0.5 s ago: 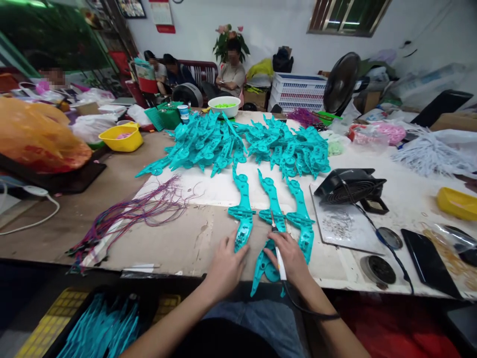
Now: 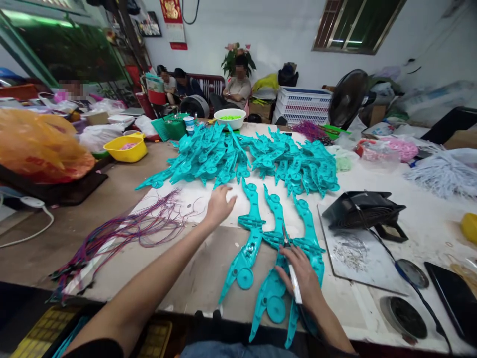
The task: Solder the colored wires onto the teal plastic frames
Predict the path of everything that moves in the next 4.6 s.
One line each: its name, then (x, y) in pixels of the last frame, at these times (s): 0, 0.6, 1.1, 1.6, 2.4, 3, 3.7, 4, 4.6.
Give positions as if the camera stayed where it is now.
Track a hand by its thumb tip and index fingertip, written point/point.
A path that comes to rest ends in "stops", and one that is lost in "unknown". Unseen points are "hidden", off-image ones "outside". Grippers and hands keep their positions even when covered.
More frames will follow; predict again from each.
white soldering iron: (294, 278) (295, 276) (295, 279) (296, 286) (289, 261) (249, 261) (250, 255) (249, 258) (248, 252)
teal plastic frame: hidden (222, 146) (209, 220) (219, 236) (224, 215) stops
left hand: (235, 196)/(234, 189) (231, 143)/(232, 150) (207, 250)/(206, 230) (233, 289)/(236, 261) (247, 255)/(240, 247) (86, 230)/(87, 227) (60, 218)/(53, 223) (69, 223)/(60, 227) (60, 219)/(65, 217)
right hand: (280, 264)/(280, 249) (280, 265)/(280, 252) (280, 264)/(280, 251) (280, 273)/(283, 259) (270, 250)/(272, 236) (234, 254)/(233, 238) stops

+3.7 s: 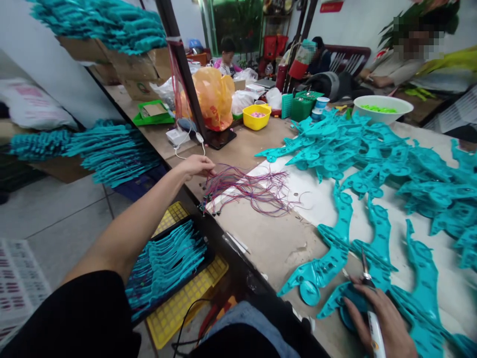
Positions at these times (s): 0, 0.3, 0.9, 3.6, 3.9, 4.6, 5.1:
white soldering iron: (374, 326) (374, 331) (373, 320) (374, 341) outside outside outside
red and blue wire lead: hidden hidden (211, 167) (253, 113) (288, 82) (377, 256) (350, 306)
left hand: (218, 170)/(213, 171) (222, 176)/(216, 176) (214, 169)/(215, 168) (265, 95)/(271, 99) (290, 63)/(292, 75) (369, 241)/(361, 221) (306, 299)/(293, 292)
right hand: (347, 305)/(355, 284) (347, 304)/(354, 285) (348, 304)/(353, 284) (346, 304)/(352, 289) (372, 315)/(382, 300) (407, 340)/(430, 317) (427, 329)/(426, 306)

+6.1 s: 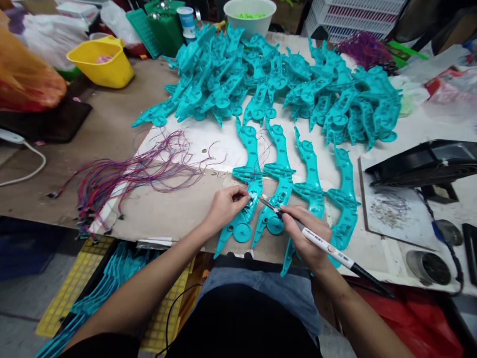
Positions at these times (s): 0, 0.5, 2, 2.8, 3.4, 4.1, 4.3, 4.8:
white soldering iron: (322, 245) (311, 246) (275, 208) (305, 259) (297, 261) (323, 248) (323, 232) (306, 216)
red and blue wire lead: (251, 179) (253, 177) (248, 184) (241, 188) (241, 187) (241, 187) (241, 188) (235, 187)
left hand: (249, 197)/(249, 199) (248, 197)/(249, 199) (248, 197)/(250, 192) (241, 204)/(240, 205) (240, 204)/(240, 206) (240, 204)/(240, 206) (240, 205)/(240, 206) (231, 207)/(237, 203)
right hand: (284, 214)/(279, 212) (276, 216)/(270, 213) (254, 192)/(246, 180) (270, 231)/(262, 226) (267, 233)/(258, 230) (289, 219)/(285, 208) (293, 206)/(294, 194) (287, 198)/(287, 185)

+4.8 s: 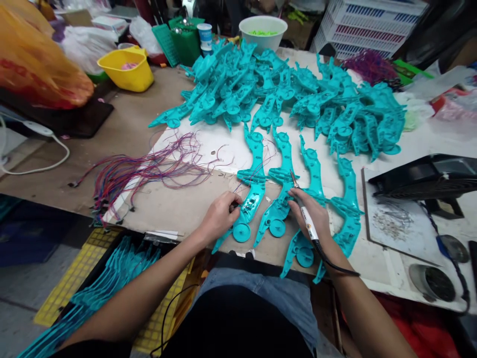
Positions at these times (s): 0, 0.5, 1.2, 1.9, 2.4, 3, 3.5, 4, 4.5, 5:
white soldering iron: (308, 221) (304, 220) (307, 223) (304, 213) (301, 205) (302, 209) (302, 214) (304, 217) (304, 219) (342, 219)
teal plastic frame: (253, 178) (243, 180) stops
red and blue wire lead: (240, 189) (226, 178) (237, 167) (220, 196) stops
red and blue wire lead: hidden hidden hidden hidden hidden (110, 151) (142, 165) (75, 50) hidden hidden
left hand: (235, 207)/(241, 204) (234, 188)/(233, 179) (250, 143)/(249, 146) (122, 142)/(130, 140) unknown

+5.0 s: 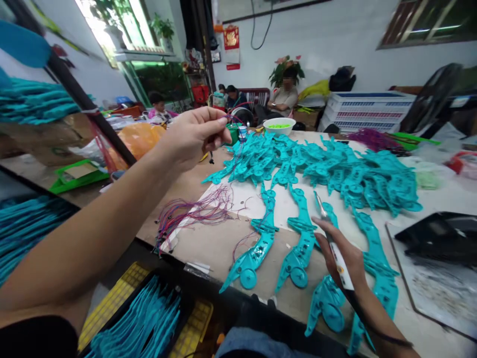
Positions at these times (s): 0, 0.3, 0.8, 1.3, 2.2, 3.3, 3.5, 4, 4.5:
white soldering iron: (339, 261) (342, 227) (440, 318) (309, 219) (324, 270) outside outside (385, 328) (375, 327)
red and blue wire lead: (237, 111) (299, 164) (317, 260) (296, 233) (295, 246) (298, 245) (304, 239) stops
left hand: (226, 120)/(227, 120) (290, 146)/(297, 145) (277, 266)/(278, 273) (300, 264)/(297, 273) (299, 255)/(291, 256) (298, 258)/(288, 259) (305, 255)/(296, 256) (307, 254)/(304, 257) (304, 255)/(303, 258)
right hand: (316, 235)/(314, 220) (295, 218)/(314, 174) (374, 270)/(365, 253) (302, 210)/(290, 206) (300, 252)/(298, 238) (441, 295)/(433, 291) (431, 294)/(422, 287) (342, 283)/(336, 276) (335, 285)/(327, 276)

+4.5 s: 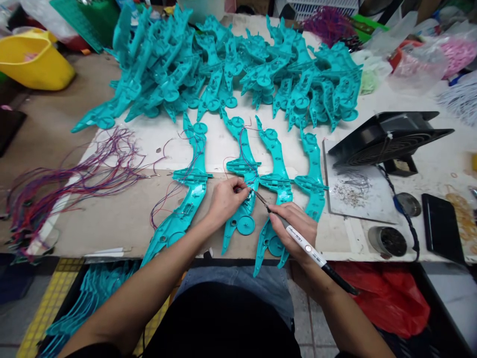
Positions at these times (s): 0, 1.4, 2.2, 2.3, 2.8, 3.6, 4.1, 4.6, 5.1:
white soldering iron: (304, 245) (308, 246) (291, 207) (299, 221) (302, 246) (310, 243) (271, 195) (275, 211) (277, 216)
red and blue wire lead: (245, 169) (243, 169) (242, 167) (242, 167) (242, 168) (243, 168) (241, 169) (236, 178) (240, 176)
left hand: (247, 188)/(247, 192) (247, 188)/(247, 191) (249, 187)/(248, 189) (249, 188)/(248, 189) (248, 189)/(247, 190) (248, 189)/(247, 190) (248, 189)/(250, 188) (233, 197)/(234, 182) (241, 196)/(243, 199)
right hand: (273, 215)/(266, 208) (277, 214)/(271, 207) (266, 187)/(264, 172) (269, 195)/(264, 183) (272, 214)/(265, 207) (279, 211)/(274, 201) (252, 178)/(246, 161) (251, 191)/(246, 177) (253, 194)/(250, 181)

